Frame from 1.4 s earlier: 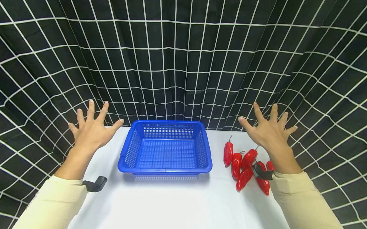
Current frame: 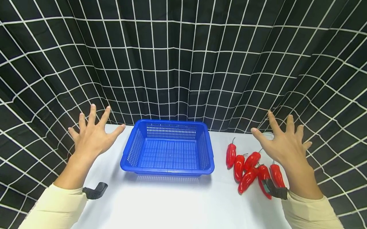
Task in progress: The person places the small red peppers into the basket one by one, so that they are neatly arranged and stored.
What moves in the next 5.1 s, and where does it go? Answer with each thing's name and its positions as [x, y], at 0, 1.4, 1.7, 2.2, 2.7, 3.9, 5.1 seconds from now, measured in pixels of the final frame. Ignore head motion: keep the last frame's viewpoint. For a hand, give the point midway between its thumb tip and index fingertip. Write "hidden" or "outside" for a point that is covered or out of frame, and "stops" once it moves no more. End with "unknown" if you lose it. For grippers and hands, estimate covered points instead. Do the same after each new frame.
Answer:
left hand: [118, 115] [124, 132] [124, 136] [130, 143] [135, 148] [139, 156] [139, 156]
right hand: [268, 121] [277, 134] [280, 137] [285, 143] [286, 149] [290, 158] [291, 164]

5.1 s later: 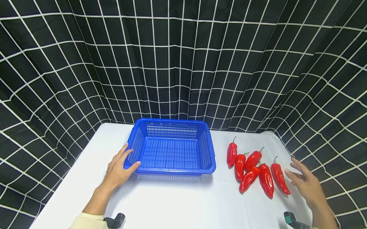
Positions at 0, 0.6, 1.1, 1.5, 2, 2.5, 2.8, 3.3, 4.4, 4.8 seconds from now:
slender red pepper: [280, 179] [280, 179] [280, 179] [278, 178] [279, 178] [280, 177] [279, 175] [274, 173] [250, 167] [239, 165]
right hand: [293, 164] [288, 170] [285, 171] [282, 173] [283, 174] [285, 170] [283, 167] [279, 163] [257, 156] [247, 156]

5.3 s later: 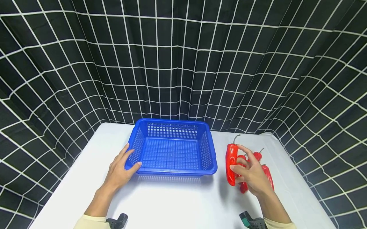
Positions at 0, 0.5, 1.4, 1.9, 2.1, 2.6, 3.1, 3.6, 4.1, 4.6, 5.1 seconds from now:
slender red pepper: [231, 164] [221, 164] [206, 159] [192, 154] [188, 153] [178, 150] [167, 149] [158, 150] [154, 152] [151, 154] [150, 156]
right hand: [237, 155] [228, 155] [212, 150] [199, 146] [194, 144] [184, 141] [172, 141] [163, 142] [157, 146] [154, 150] [155, 151]

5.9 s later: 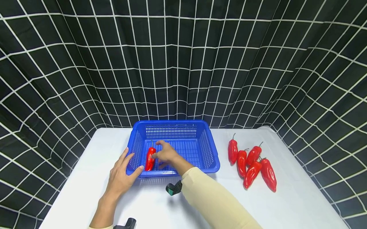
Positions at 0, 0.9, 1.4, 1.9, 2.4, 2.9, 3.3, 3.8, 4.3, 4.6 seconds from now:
right hand: [157, 151] [177, 143] [188, 144] [206, 143] [225, 143] [243, 143] [254, 146] [268, 146] [280, 148] [285, 149]

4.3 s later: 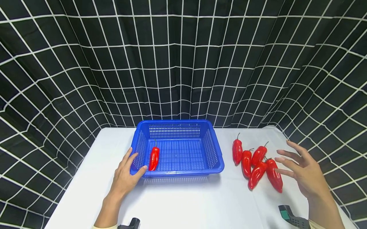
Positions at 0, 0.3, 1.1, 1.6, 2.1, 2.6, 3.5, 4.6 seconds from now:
plump red pepper: [274, 176] [274, 176] [274, 176] [274, 176] [274, 176] [275, 176] [276, 177] [285, 177]
right hand: [287, 149] [291, 150] [292, 155] [290, 159] [287, 163] [280, 163] [278, 167] [291, 165]

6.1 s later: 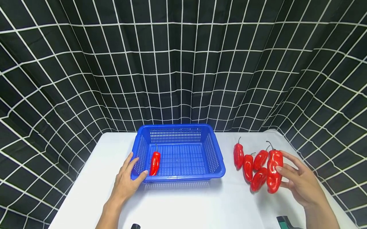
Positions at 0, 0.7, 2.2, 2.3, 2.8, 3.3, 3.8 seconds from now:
plump red pepper: [274, 171] [265, 167] [230, 161] [227, 160] [211, 158] [200, 158] [191, 156]
right hand: [282, 158] [273, 154] [237, 147] [233, 147] [217, 146] [206, 145] [197, 145]

